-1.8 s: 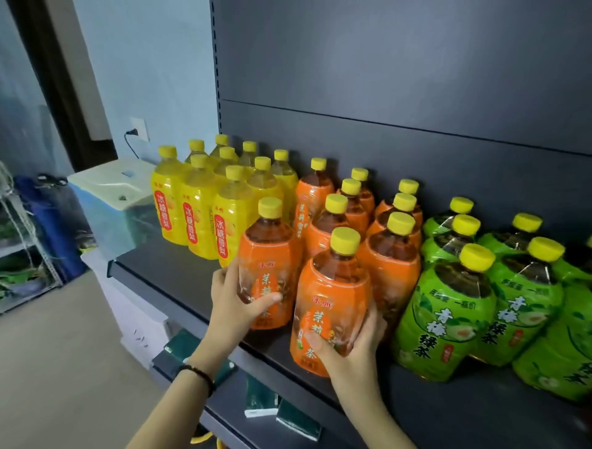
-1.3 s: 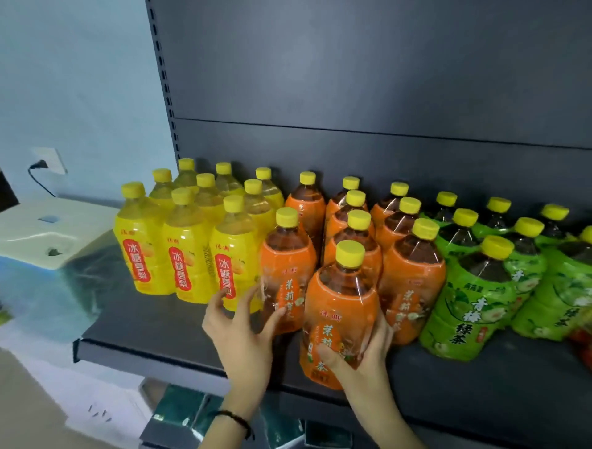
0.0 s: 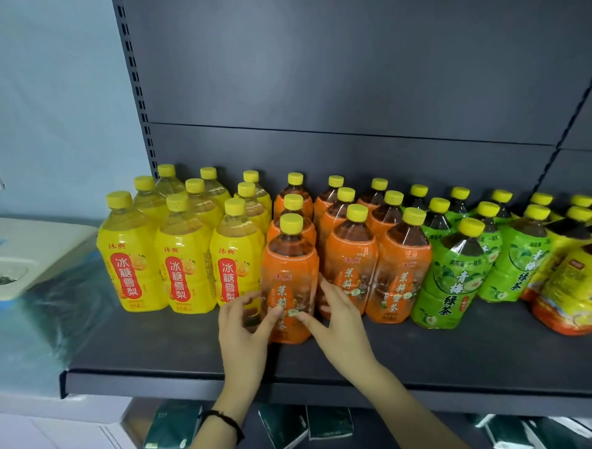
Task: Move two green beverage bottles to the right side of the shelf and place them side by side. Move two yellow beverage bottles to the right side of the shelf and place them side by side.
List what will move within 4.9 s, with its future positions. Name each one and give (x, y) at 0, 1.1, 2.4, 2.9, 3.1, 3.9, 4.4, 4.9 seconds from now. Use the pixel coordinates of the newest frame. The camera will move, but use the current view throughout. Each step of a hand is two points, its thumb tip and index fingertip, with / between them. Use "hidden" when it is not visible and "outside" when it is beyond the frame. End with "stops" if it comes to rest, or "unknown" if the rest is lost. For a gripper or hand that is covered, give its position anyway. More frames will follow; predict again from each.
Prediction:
orange jasmine tea bottle: (290, 284) (289, 261) hidden hidden hidden hidden hidden (337, 271)
left hand: (280, 308)/(262, 289) (272, 290)/(213, 269) outside outside outside outside outside outside
right hand: (293, 309)/(314, 270) (294, 314)/(292, 281) outside outside outside outside outside outside

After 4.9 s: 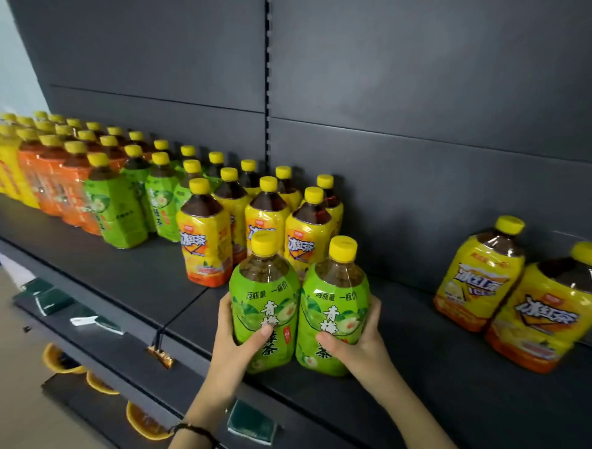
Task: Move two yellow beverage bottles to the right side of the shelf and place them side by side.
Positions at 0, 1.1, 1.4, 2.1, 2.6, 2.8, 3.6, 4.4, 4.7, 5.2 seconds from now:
green plum tea bottle: (265, 308) (125, 232) (132, 217) (141, 219) (147, 220) (148, 230) stops
green plum tea bottle: (333, 313) (127, 258) (127, 240) (135, 238) (159, 232) (168, 227) stops
left hand: (279, 331)/(250, 286) (117, 243)/(109, 221) (128, 246)/(114, 213) (130, 251)/(101, 205) (125, 245)/(96, 210) (127, 243)/(96, 212) (107, 259)/(124, 250) (308, 340)/(317, 316) (378, 327)/(381, 302) (483, 281)/(455, 241)
right hand: (317, 344)/(344, 295) (104, 277)/(152, 239) (106, 258)/(149, 223) (109, 246)/(169, 237) (148, 253)/(176, 238) (160, 245)/(186, 232) (156, 288)/(183, 272) (423, 433)/(440, 407) (497, 419)/(516, 399) (534, 338)/outside

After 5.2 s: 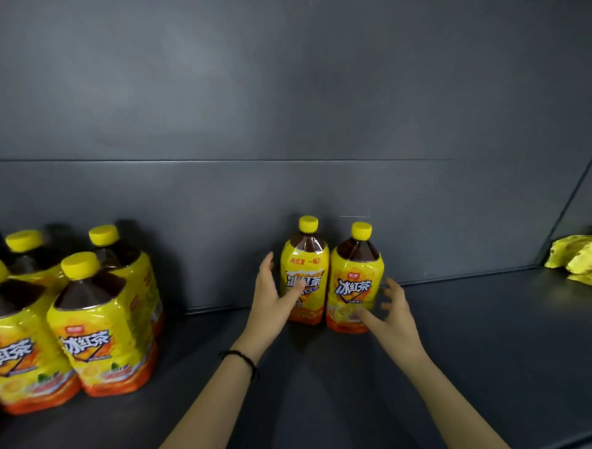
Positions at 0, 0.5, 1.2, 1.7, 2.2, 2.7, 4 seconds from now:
yellow iced tea bottle: (304, 275) (304, 280) (246, 356) outside outside outside outside
yellow iced tea bottle: (354, 282) (352, 284) (307, 329) (149, 415) (50, 440) (63, 412) (71, 391)
left hand: (305, 281)/(274, 250) (317, 301)/(288, 274) (272, 400)/(220, 353) outside outside outside outside
right hand: (353, 310)/(379, 278) (346, 305)/(367, 271) (303, 366)/(322, 307) outside/(171, 383) outside/(87, 398) outside/(109, 375) (71, 443)/(105, 404)

